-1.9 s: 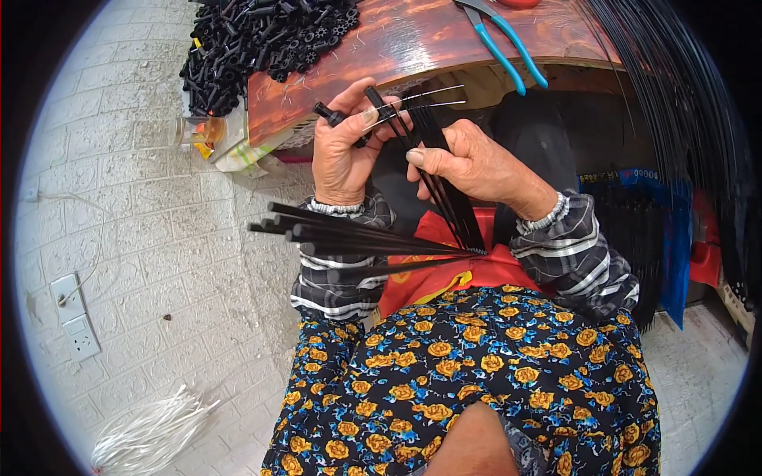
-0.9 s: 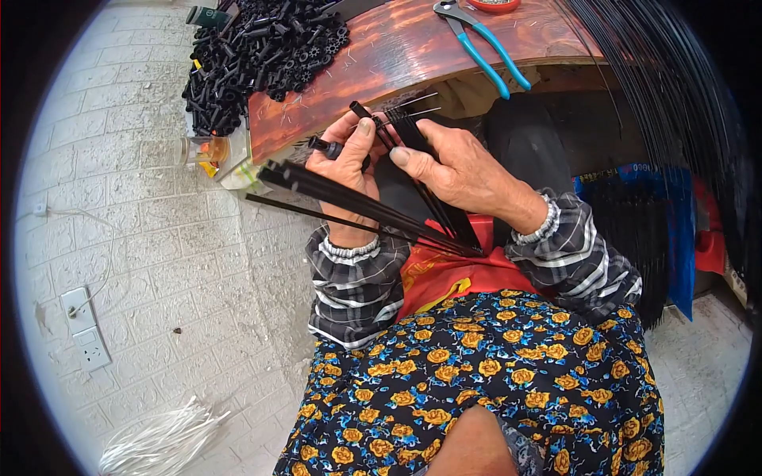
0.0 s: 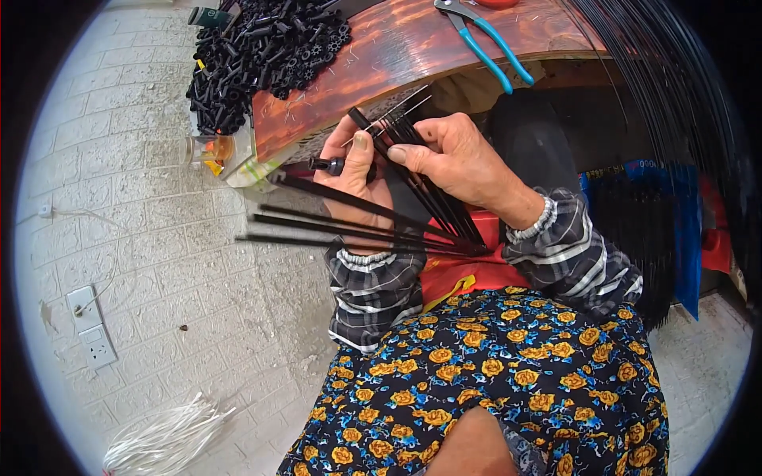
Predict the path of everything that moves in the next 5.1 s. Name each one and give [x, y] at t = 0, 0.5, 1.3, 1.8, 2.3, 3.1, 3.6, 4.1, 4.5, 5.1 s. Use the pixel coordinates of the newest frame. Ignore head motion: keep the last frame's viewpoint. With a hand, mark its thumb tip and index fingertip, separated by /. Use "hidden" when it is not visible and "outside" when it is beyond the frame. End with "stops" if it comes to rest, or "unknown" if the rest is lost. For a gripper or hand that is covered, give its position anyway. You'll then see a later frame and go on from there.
black plastic umbrella top cap: [335, 167] [333, 168] [337, 178] [334, 184] [340, 179] [350, 174] [329, 95] [353, 92] [359, 88] [360, 91]
left hand: [357, 129]/[352, 113] [350, 137]/[362, 127] [343, 147]/[359, 126] [337, 158]/[341, 126] [342, 156]/[334, 118] [351, 152]/[353, 128] [319, 91]/[335, 67] [351, 89]/[364, 70] [369, 90]/[369, 76] [368, 93]/[368, 76]
right hand: [395, 151]/[414, 166] [391, 148]/[420, 170] [391, 154]/[420, 177] [390, 165]/[418, 189] [389, 161]/[385, 151] [406, 146]/[391, 120] [404, 148]/[392, 131] [403, 151]/[397, 136] stops

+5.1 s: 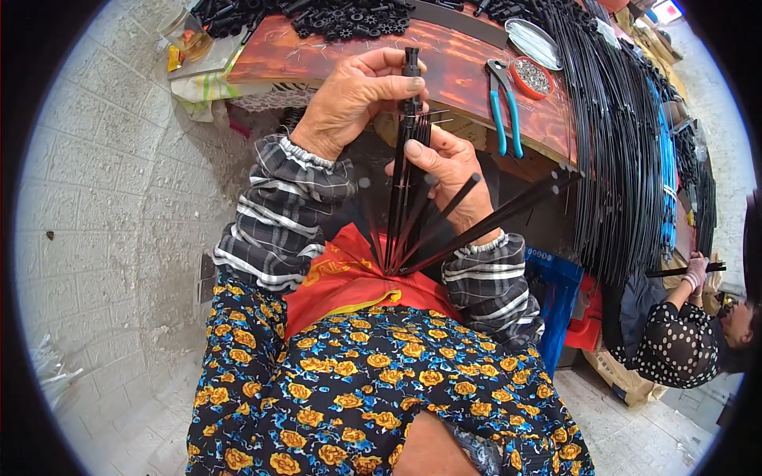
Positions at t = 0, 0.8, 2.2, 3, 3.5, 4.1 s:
black plastic umbrella top cap: [411, 80] [416, 84] [406, 91] [400, 91] [392, 92] [401, 86]
left hand: [421, 87]/[423, 74] [416, 102]/[431, 68] [404, 132]/[419, 69] [393, 131]/[410, 64] [381, 136]/[401, 58] [300, 147]/[355, 68]
right hand: [409, 146]/[400, 136] [415, 142]/[405, 131] [408, 145]/[393, 129] [404, 146]/[387, 128] [394, 150]/[374, 131] [402, 148]/[391, 111]

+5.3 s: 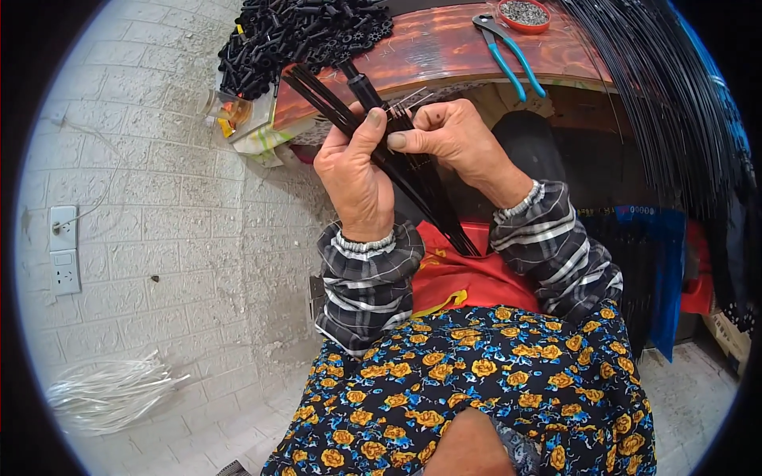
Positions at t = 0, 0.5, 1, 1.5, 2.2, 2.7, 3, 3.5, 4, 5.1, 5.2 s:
bundle of black umbrella ribs: [418, 181] [416, 180] [411, 181] [403, 183] [397, 180] [403, 179] [408, 178] [409, 180] [409, 180] [394, 173] [394, 172]
black plastic umbrella top cap: [363, 90] [366, 93] [358, 85] [348, 94] [344, 94] [347, 87] [353, 86] [352, 87] [350, 90] [335, 86] [335, 86]
left hand: [374, 113]/[367, 103] [373, 119]/[372, 106] [364, 99]/[364, 94] [355, 109]/[363, 103] [343, 110]/[357, 109] [352, 100]/[364, 103] [352, 100]/[365, 100] [355, 102]/[371, 103] [353, 102]/[369, 102] [336, 101]/[355, 96] [336, 101]/[355, 96]
right hand: [392, 141]/[429, 148] [393, 144]/[423, 157] [379, 125]/[401, 140] [374, 131]/[393, 145] [373, 127]/[396, 146] [378, 122]/[401, 142] [386, 120]/[402, 141] [390, 123]/[403, 144] [381, 122]/[394, 141] [365, 122]/[390, 139] [365, 123]/[389, 138]

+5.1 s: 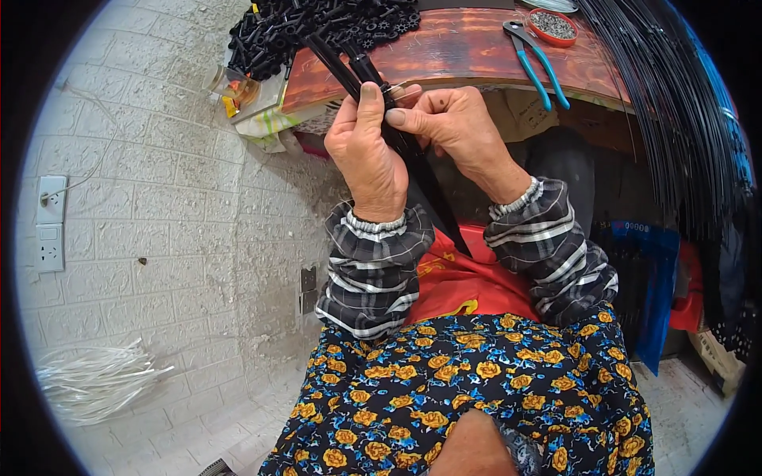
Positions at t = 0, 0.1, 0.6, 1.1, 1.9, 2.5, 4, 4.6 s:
bundle of black umbrella ribs: [417, 167] [416, 166] [418, 164] [419, 165] [422, 163] [438, 155] [428, 185] [429, 191]
black plastic umbrella top cap: [364, 69] [365, 69] [370, 76] [376, 80] [387, 82] [397, 79] [370, 105] [372, 115]
left hand: [364, 85]/[383, 83] [363, 85]/[382, 83] [364, 89]/[390, 82] [367, 93]/[399, 87] [375, 96]/[410, 94] [386, 105]/[419, 98] [359, 121]/[397, 101] [362, 125]/[396, 102]
right hand: [393, 111]/[414, 132] [393, 111]/[413, 130] [399, 113]/[407, 123] [402, 120]/[414, 127] [410, 111]/[411, 96] [429, 119]/[430, 102] [413, 126]/[416, 137] [414, 135]/[422, 145]

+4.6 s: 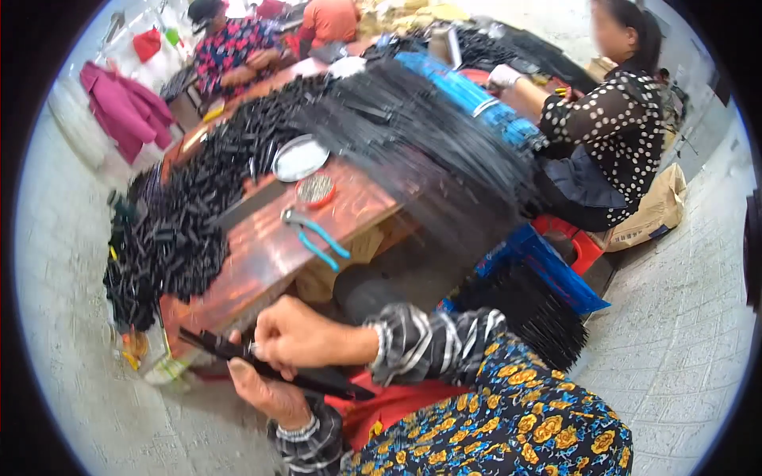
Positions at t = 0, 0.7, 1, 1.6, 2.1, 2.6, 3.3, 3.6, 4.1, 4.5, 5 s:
bundle of black umbrella ribs: [293, 378] [275, 372] [267, 368] [271, 366] [269, 363] [271, 361] [276, 365] [282, 369] [289, 367] stops
black plastic umbrella top cap: [227, 347] [220, 337] [215, 332] [219, 327] [221, 323] [222, 321] [232, 330] [238, 329] [244, 326] [247, 326] [250, 322]
blue-handled pliers: [314, 236] [315, 229] [290, 248] [286, 318] [281, 311] [283, 308] [306, 320] [297, 312] [301, 314] [317, 321] [325, 316]
left hand: [225, 359]/[238, 326] [217, 356]/[251, 342] [213, 352]/[247, 334] [208, 346]/[254, 316] [209, 342]/[256, 312] [210, 337]/[258, 314] [257, 336]/[260, 313] [278, 336]/[266, 316] [290, 335]/[276, 313] [296, 338]/[282, 316] [294, 337]/[288, 316]
right hand: [259, 349]/[269, 352] [301, 235]/[320, 216] [300, 267]/[289, 266] [317, 307]/[279, 289] [310, 291]/[274, 276] [305, 287]/[278, 272] [353, 331]/[341, 321] [336, 319]/[315, 298] [344, 318]/[322, 293] [368, 338]/[349, 321] [369, 319]/[360, 301]

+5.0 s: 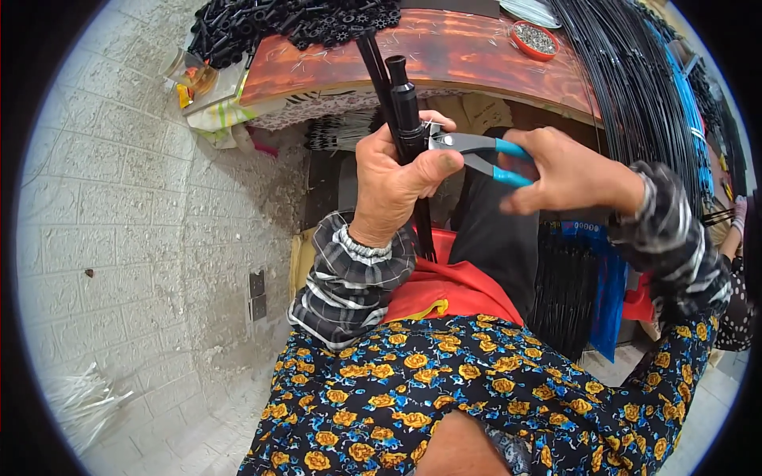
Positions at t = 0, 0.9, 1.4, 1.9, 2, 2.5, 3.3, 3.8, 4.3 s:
bundle of black umbrella ribs: [418, 178] [419, 175] [409, 177] [416, 178] [419, 176] [395, 180] stops
black plastic umbrella top cap: [405, 100] [401, 94] [387, 97] [392, 96] [395, 93] [357, 94] [361, 87] stops
blue-handled pliers: [491, 156] [485, 146] [475, 143] [477, 130] [480, 128] [473, 142] [438, 98] [452, 142] [438, 125]
left hand: [461, 151]/[450, 125] [349, 98]/[448, 125] [336, 101]/[440, 120] [345, 97]/[443, 116] [350, 94]/[446, 115] [315, 112]/[402, 90] [350, 101]/[398, 94] [340, 109]/[397, 96] [347, 103]/[400, 97]
right hand: [523, 195]/[525, 171] [516, 158]/[511, 131] [500, 158]/[508, 144] [520, 128]/[524, 118] [523, 127]/[527, 118] [474, 169]/[483, 157] [395, 135]/[401, 128] [489, 156]/[470, 118] [484, 145]/[460, 97]

